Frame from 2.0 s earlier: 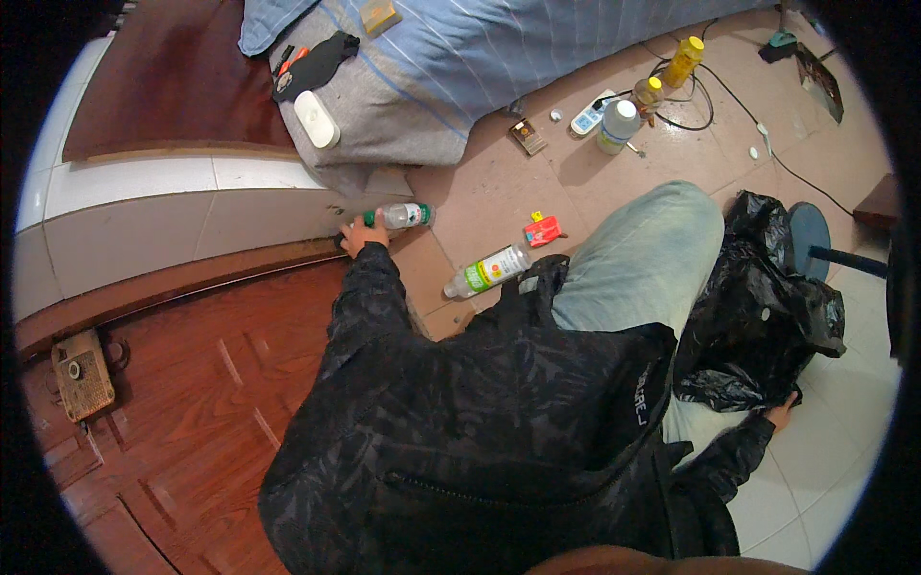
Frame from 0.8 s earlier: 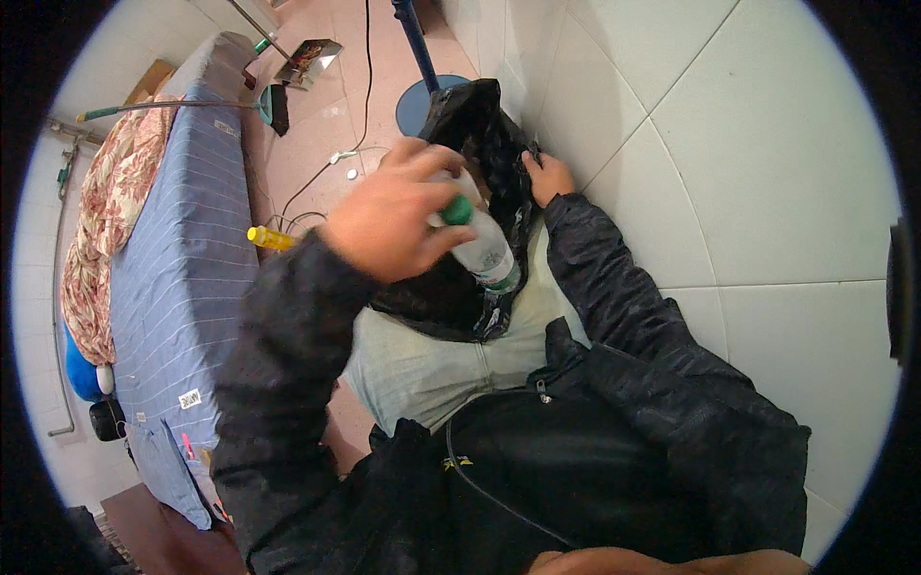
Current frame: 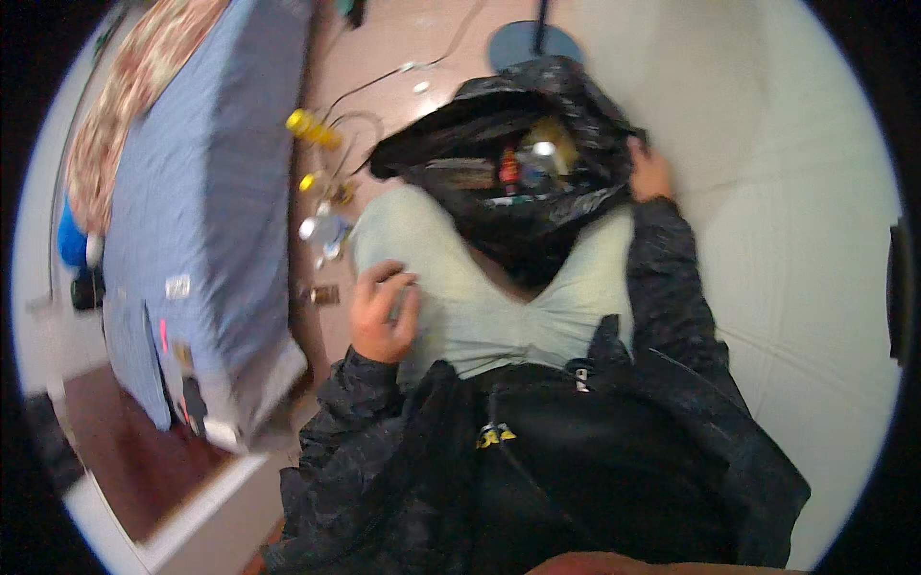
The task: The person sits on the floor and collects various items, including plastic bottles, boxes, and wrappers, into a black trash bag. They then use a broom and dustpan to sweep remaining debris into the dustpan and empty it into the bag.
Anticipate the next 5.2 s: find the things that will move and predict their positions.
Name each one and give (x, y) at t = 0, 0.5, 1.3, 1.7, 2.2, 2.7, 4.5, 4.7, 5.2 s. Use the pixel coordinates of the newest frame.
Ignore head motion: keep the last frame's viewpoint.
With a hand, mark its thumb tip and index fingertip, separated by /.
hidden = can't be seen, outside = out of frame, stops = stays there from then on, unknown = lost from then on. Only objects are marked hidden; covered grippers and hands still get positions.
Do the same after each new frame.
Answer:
black trash bag: (515, 165) (555, 135) (518, 168) (508, 143) (542, 145) (547, 146) (528, 173) (528, 169) (532, 164)
dark cola bottle with red label: hidden (333, 449) (297, 301) (513, 138) hidden hidden hidden hidden hidden
clear bottle with lime-green label: (411, 377) (411, 377) (411, 377) (411, 377) (411, 377) (383, 332) (434, 110) stops
left hand: (411, 293)/(410, 277) (338, 420)/(330, 441) (304, 318)/(287, 310) (545, 176)/(543, 153) (380, 357)/(361, 351) (401, 340)/(376, 330) (420, 180)/(414, 177) (399, 178)/(395, 175) (405, 160)/(399, 165)
right hand: (633, 143)/(634, 150) (688, 145)/(677, 122) (642, 139)/(651, 147) (634, 138)/(639, 142) (668, 149)/(663, 127) (651, 155)/(660, 142) (652, 151)/(649, 142) (661, 155)/(654, 149) (672, 164)/(666, 158)

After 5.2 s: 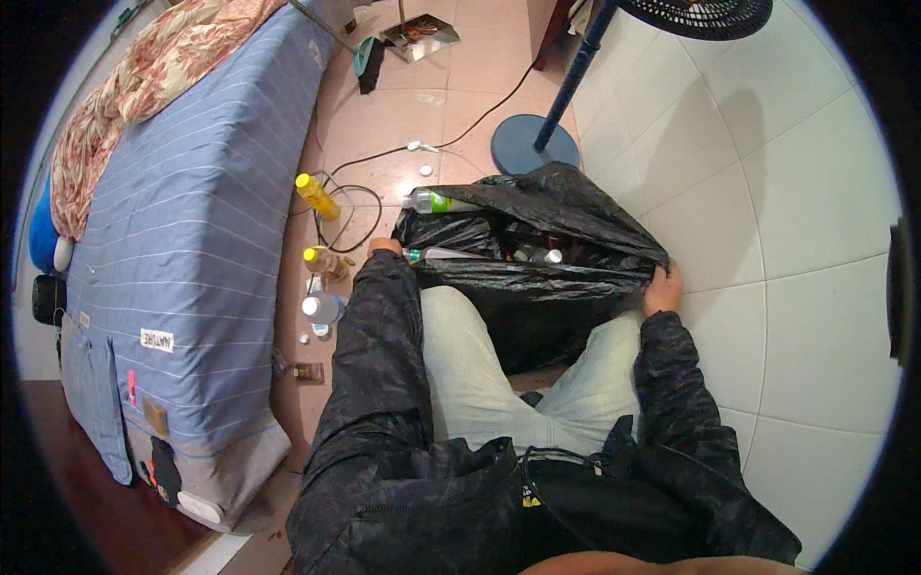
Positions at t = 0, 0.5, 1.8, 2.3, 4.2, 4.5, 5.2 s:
black trash bag: (530, 262) (542, 253) (568, 266) (574, 277) (582, 226) (582, 223) (564, 242)
clear bottle with lime-green label: (436, 203) (436, 203) hidden (492, 206) hidden hidden hidden
left hand: (397, 243)/(389, 247) (424, 207)/(422, 210) (501, 167)/(492, 157) (482, 216)/(463, 205) (418, 104)/(422, 104) (398, 147)/(415, 123) (296, 369)/(286, 359)
right hand: (659, 264)/(653, 258) (679, 204)/(670, 195) (716, 291)/(712, 277) (684, 347)/(678, 335) (773, 168)/(759, 162) (795, 215)/(780, 204) (689, 287)/(695, 283)

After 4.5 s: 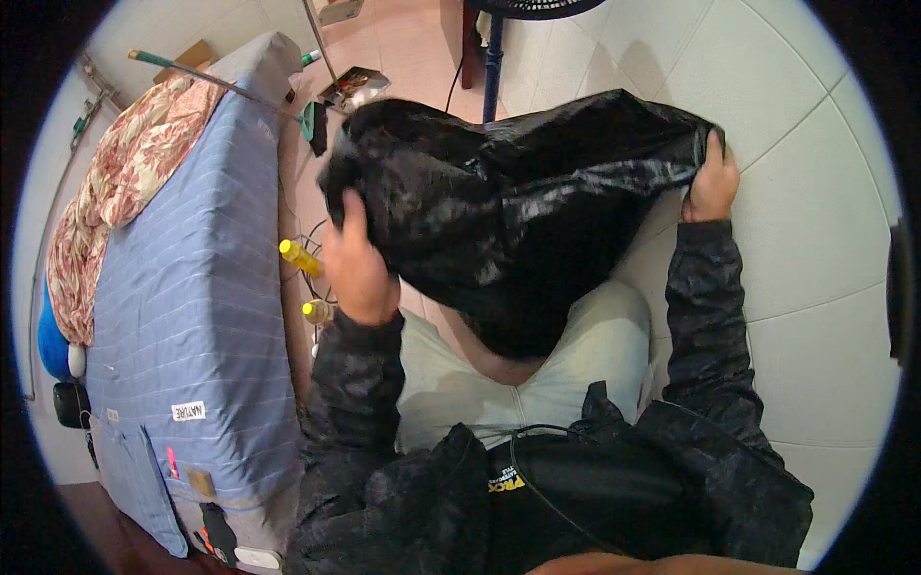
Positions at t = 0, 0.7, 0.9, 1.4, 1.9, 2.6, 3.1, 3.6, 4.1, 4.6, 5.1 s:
black trash bag: (511, 208) (532, 236) (532, 253) (571, 305) (507, 276) (499, 277) (502, 260) (494, 274) (494, 284) (498, 303) (506, 298)
clear bluish plastic bottle: hidden (307, 412) (294, 406) (299, 411) (294, 375) hidden hidden hidden hidden hidden hidden
blue striped bed sheet: (202, 295) (202, 295) (202, 295) (202, 295) (202, 295) (202, 295) (202, 295) (205, 349) (201, 333) (203, 322) (204, 291)
left hand: (349, 194)/(358, 171) (321, 417)/(311, 410) (297, 413)/(285, 404) (301, 403)/(292, 402) (315, 433)/(309, 385) (399, 268)/(350, 244) (489, 252)/(480, 260) (307, 387)/(303, 386) (276, 417)/(275, 416) (248, 406)/(252, 389) (217, 401)/(212, 395)
right hand: (715, 131)/(700, 128) (657, 238)/(663, 233) (663, 238)/(666, 238) (696, 249)/(695, 244) (654, 244)/(660, 243) (648, 238)/(643, 242) (566, 268)/(564, 246) (543, 290)/(540, 283) (539, 288)/(540, 282) (534, 290)/(528, 282) (537, 290)/(531, 280)

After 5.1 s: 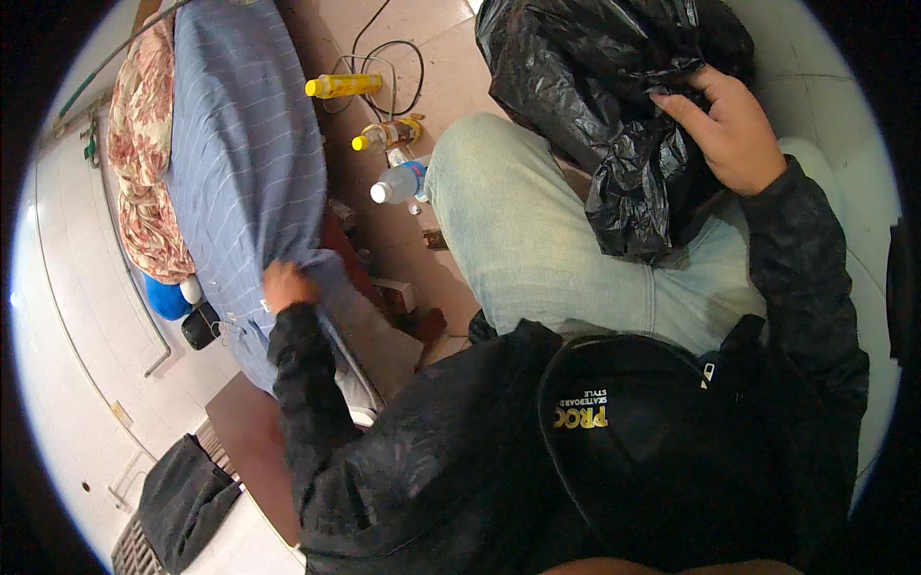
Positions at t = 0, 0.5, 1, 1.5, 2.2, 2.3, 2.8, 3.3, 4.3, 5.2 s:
black trash bag: (612, 108) (616, 117) (669, 130) (709, 97) (663, 74) (658, 72) (679, 93) (693, 70) (628, 55) outside
blue striped bed sheet: (252, 180) (199, 202) (246, 288) stops
pink cardboard box: (391, 296) (391, 296) (391, 296) (406, 302) (424, 272) (424, 272) (410, 292) hidden hidden hidden
white bottle with grapefruit label: hidden (376, 240) hidden hidden hidden hidden hidden (361, 240) (382, 269) (729, 60)
left hand: (298, 279)/(294, 273) (274, 323)/(270, 325) (367, 267)/(364, 254) (434, 297)/(424, 301) (454, 294)/(445, 291) (453, 293)/(444, 290) (435, 298)/(425, 298) (395, 248)/(387, 250) (414, 233)/(409, 238) (689, 150)/(661, 72)
right hand: (667, 100)/(655, 79) (696, 109)/(689, 96) (763, 94)/(756, 82) (780, 110)/(783, 106) (730, 87)/(747, 89) (725, 87)/(742, 89) (742, 108)/(753, 107) (787, 138)/(791, 132) (731, 106)/(749, 111) (741, 32)/outside

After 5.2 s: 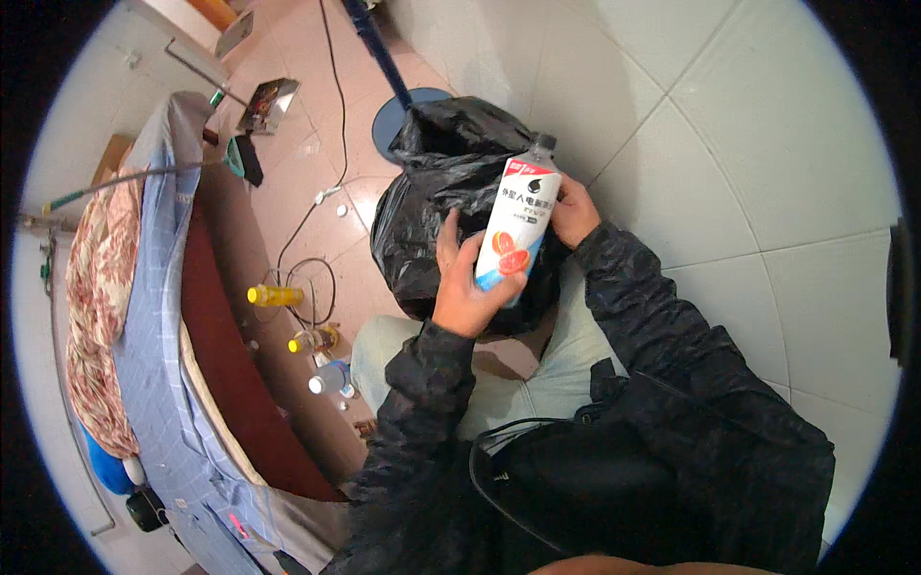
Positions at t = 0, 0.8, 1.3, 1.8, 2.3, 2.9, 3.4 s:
black trash bag: (446, 201) (465, 214) (497, 249) (516, 196) (515, 186) (474, 235) (458, 225)
white bottle with grapefruit label: (517, 218) (494, 221) hidden hidden hidden hidden hidden
small clear bottle with white label: hidden hidden hidden hidden hidden (333, 430) (482, 221)
left hand: (512, 286)/(486, 246) (522, 266)/(482, 252) (342, 410)/(330, 410) (315, 397)/(307, 402) (309, 383)/(306, 392) (364, 450)/(352, 432) (527, 259)/(495, 221)
right hand: (532, 188)/(523, 167) (557, 168)/(546, 162) (594, 171)/(585, 157) (637, 147)/(634, 137) (633, 151)/(634, 138) (575, 178)/(577, 164) (555, 171)/(552, 163)

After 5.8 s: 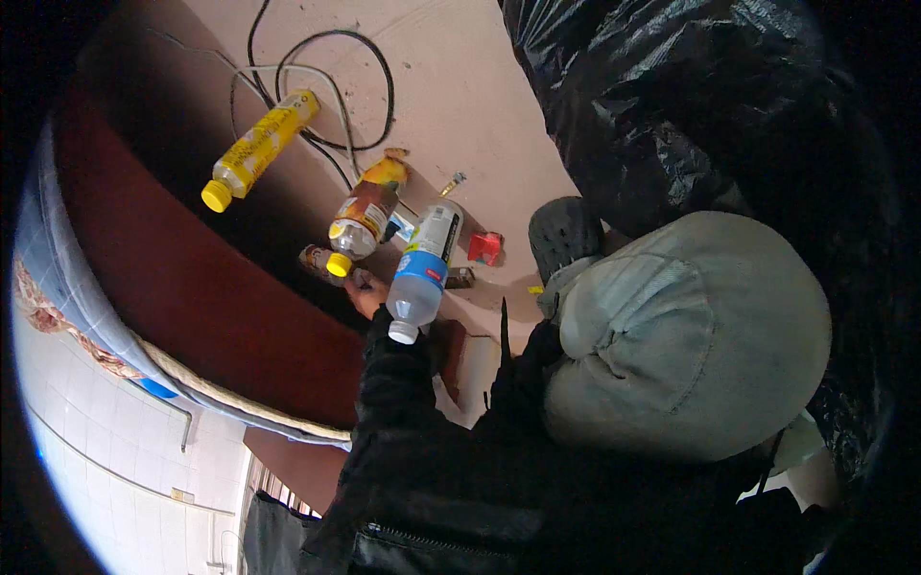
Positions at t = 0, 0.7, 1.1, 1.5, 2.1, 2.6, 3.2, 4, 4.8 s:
black trash bag: hidden hidden hidden hidden hidden (862, 358) (848, 208) (811, 243) (790, 528)
bottle with white and orange label: (325, 266) (411, 318) (495, 362) (831, 492) hidden hidden hidden hidden hidden
iced tea bottle with yellow cap: (366, 213) (366, 213) (366, 213) (366, 213) (366, 213) (366, 213) (366, 213) (271, 300) hidden
left hand: (366, 272)/(352, 268) (441, 328)/(425, 321) (400, 401)/(373, 386) (682, 533)/(722, 543) (823, 278)/(788, 150) (812, 459)/(824, 376) outside/(448, 537) (282, 332)/(259, 324) (534, 510)/(362, 562)

